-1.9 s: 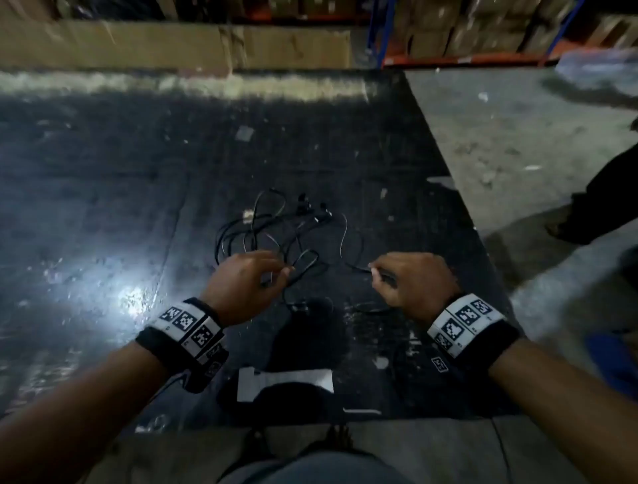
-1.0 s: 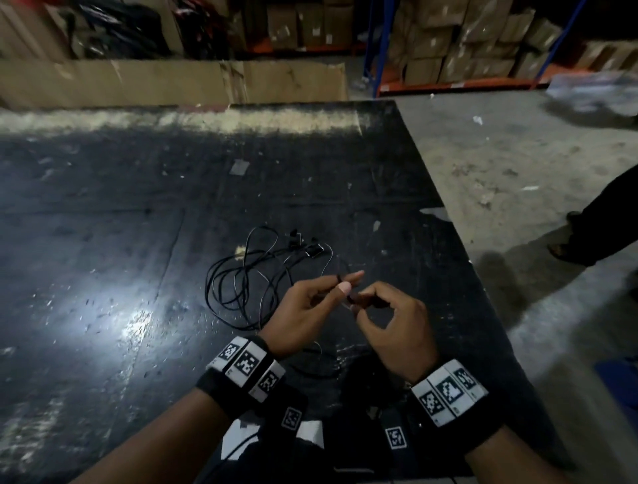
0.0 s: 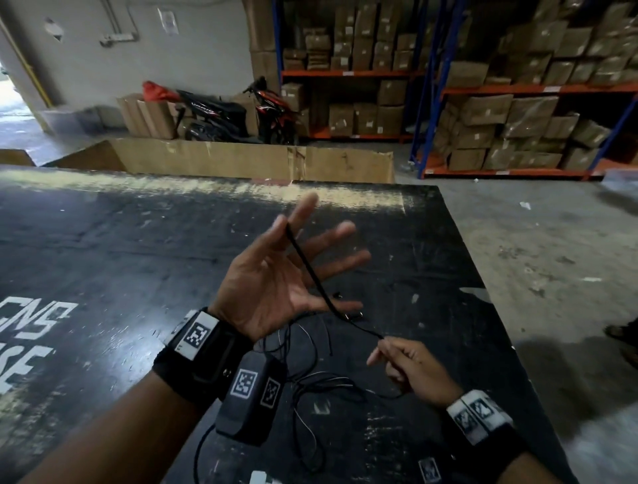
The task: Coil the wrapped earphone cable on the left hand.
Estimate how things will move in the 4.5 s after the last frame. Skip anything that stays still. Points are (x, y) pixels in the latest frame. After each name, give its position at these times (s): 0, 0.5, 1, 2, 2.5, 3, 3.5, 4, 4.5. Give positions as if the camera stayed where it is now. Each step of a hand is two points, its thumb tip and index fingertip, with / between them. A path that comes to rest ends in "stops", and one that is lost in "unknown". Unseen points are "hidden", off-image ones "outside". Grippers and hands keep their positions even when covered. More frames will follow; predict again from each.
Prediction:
black earphone cable: (317, 354) (334, 347) (314, 313) (304, 288) (327, 323) (305, 269) (310, 263) (318, 358) (314, 349)
left hand: (294, 227)/(326, 209) (341, 307)/(366, 304) (288, 238)/(309, 225) (276, 209)/(309, 194) (332, 301)/(357, 301) (293, 232)/(313, 219) (293, 221)/(331, 209) (334, 340)/(348, 364) (330, 331)/(343, 353)
right hand: (382, 337)/(371, 363) (356, 278)/(361, 293) (342, 316)/(328, 337) (334, 328)/(327, 348) (338, 275)/(347, 286) (336, 285)/(322, 308) (336, 307)/(336, 346) (330, 308)/(361, 310) (346, 305)/(350, 320)

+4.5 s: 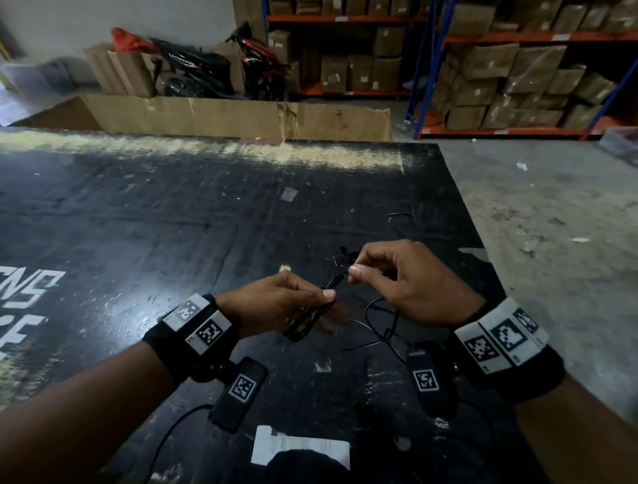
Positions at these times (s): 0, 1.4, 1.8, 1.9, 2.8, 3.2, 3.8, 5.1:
black earphone cable: (317, 311) (304, 215) (307, 213) (311, 243) (306, 234) (306, 208) (296, 184) (306, 9)
left hand: (333, 293)/(347, 315) (290, 179)/(315, 166) (308, 172)/(342, 165) (320, 212)/(353, 209) (303, 203)/(323, 202) (301, 174)/(321, 175) (288, 145)/(311, 144) outside
right hand: (351, 266)/(354, 281) (338, 298)/(326, 329) (348, 259)/(346, 285) (355, 244)/(356, 267) (339, 246)/(333, 250) (356, 231)/(346, 225) (340, 300)/(344, 289) (317, 102)/(316, 111)

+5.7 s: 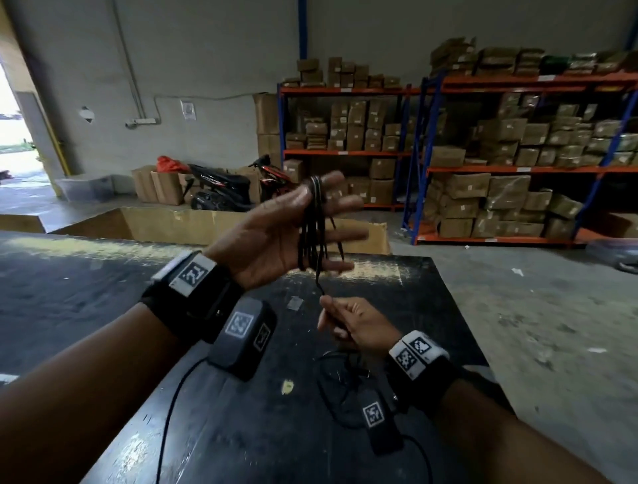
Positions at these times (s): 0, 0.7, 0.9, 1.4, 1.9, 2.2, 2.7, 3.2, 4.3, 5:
black earphone cable: (313, 232) (309, 338) (295, 310) (296, 279) (281, 196) (286, 233) (275, 256) (297, 349) (275, 299) (291, 385)
left hand: (311, 200)/(344, 186) (313, 324)/(337, 313) (294, 296)/(314, 279) (290, 255)/(306, 239) (268, 168)/(284, 153) (281, 206)/(293, 192) (264, 231)/(281, 217) (300, 331)/(330, 310) (265, 281)/(286, 263) (294, 374)/(320, 361)
right hand: (322, 295)/(320, 327) (332, 286)/(345, 302) (334, 321)/(323, 346) (321, 374)/(313, 372) (320, 399)/(341, 386) (319, 375)/(337, 313) (310, 337)/(297, 371) (313, 333)/(318, 347) (305, 398)/(291, 431) (305, 328)/(329, 335)

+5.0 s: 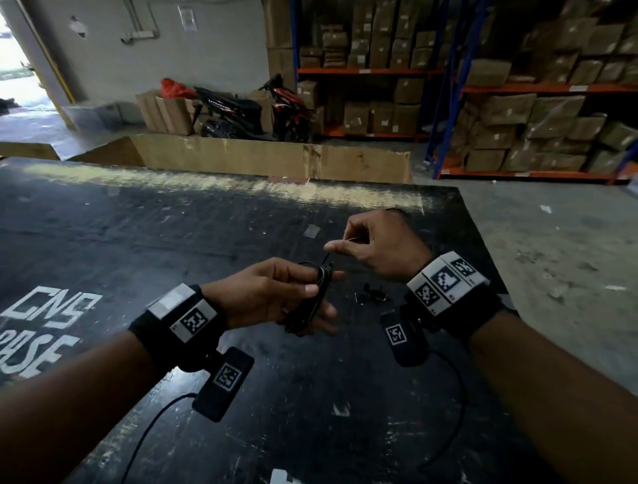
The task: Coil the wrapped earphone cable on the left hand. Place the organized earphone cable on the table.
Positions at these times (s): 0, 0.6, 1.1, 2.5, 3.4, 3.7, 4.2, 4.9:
black earphone cable: (311, 299) (288, 222) (313, 254) (299, 242) (289, 269) (298, 258) (332, 324) (351, 319)
left hand: (314, 289)/(341, 278) (281, 199)/(293, 189) (316, 236)/(344, 216) (295, 216)/(326, 200) (281, 244)/(305, 233) (282, 228)/(319, 222) (317, 286)/(349, 302) (326, 294)/(334, 316)
right hand: (325, 244)/(351, 253) (333, 287)/(317, 311) (325, 300)/(333, 337) (344, 314)/(339, 340) (328, 312)/(313, 331) (336, 326)/(325, 343) (347, 287)/(351, 294) (366, 301)/(363, 276)

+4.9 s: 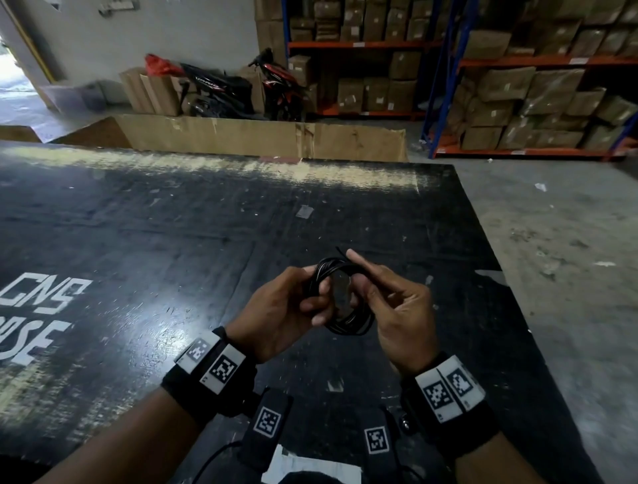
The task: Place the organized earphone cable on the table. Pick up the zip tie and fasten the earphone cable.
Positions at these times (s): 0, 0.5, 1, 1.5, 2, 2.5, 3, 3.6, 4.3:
black earphone cable: (342, 296) (359, 320) (379, 352) (358, 332) (288, 309) (286, 291) (297, 264) (309, 269) (308, 271)
small black cable tie: (356, 275) (356, 275) (356, 275) (356, 275) (356, 275) (332, 262) (312, 284) (327, 271) (307, 258)
left hand: (316, 272)/(324, 294) (337, 278)/(342, 315) (363, 313)/(386, 336) (341, 302)/(339, 326) (275, 287)/(272, 308) (271, 274)/(271, 293) (286, 259)/(286, 281) (310, 276)/(307, 289) (297, 265)/(313, 255)
right hand: (357, 279)/(354, 253) (355, 301)/(348, 282) (375, 325)/(371, 319) (356, 305)/(351, 303) (358, 270)/(366, 259) (342, 255)/(346, 255) (319, 288)/(325, 289) (320, 280)/(326, 269) (312, 280)/(322, 276)

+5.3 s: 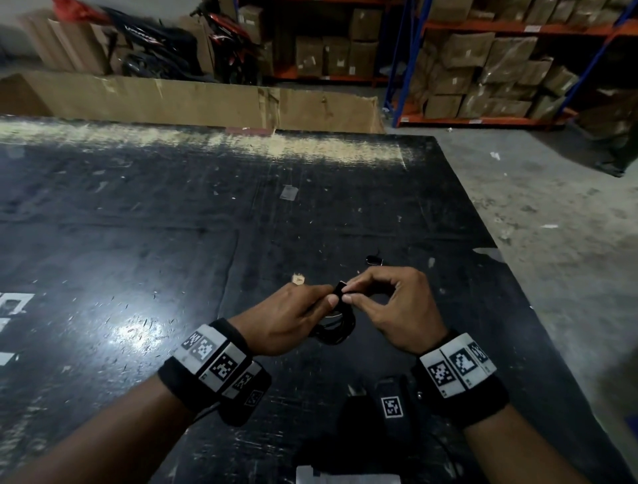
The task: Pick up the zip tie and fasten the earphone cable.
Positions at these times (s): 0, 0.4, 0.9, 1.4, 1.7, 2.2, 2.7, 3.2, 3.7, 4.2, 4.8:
black earphone cable: (333, 318) (338, 309) (336, 278) (341, 318) (338, 313) (343, 319) (326, 295) (317, 283) (332, 280) (345, 284) (354, 291)
small black cable tie: (340, 290) (340, 273) (302, 255) (315, 334) (314, 338) (337, 346) (328, 323) (317, 313) (324, 309) (330, 311) (339, 312)
small black cable tie: (374, 260) (374, 260) (374, 260) (374, 260) (374, 260) (374, 260) (369, 261) (371, 253) (333, 283) (342, 258) (347, 261)
left hand: (337, 296)/(328, 315) (325, 274)/(338, 296) (301, 265)/(318, 283) (336, 288)/(332, 268) (340, 284)/(337, 299) (328, 291)/(327, 311) (314, 272)/(311, 297) (298, 260)/(295, 273) (315, 256)/(314, 270) (320, 264)/(325, 269) (324, 264)/(343, 269)
right hand: (344, 296)/(347, 289) (345, 280)/(359, 255) (354, 282)/(352, 277) (343, 301)/(342, 300) (344, 306)/(354, 284) (345, 302)/(348, 293) (365, 254)/(370, 261) (379, 260)/(389, 259) (341, 301)/(348, 296) (345, 305)/(344, 289) (356, 285)/(357, 281)

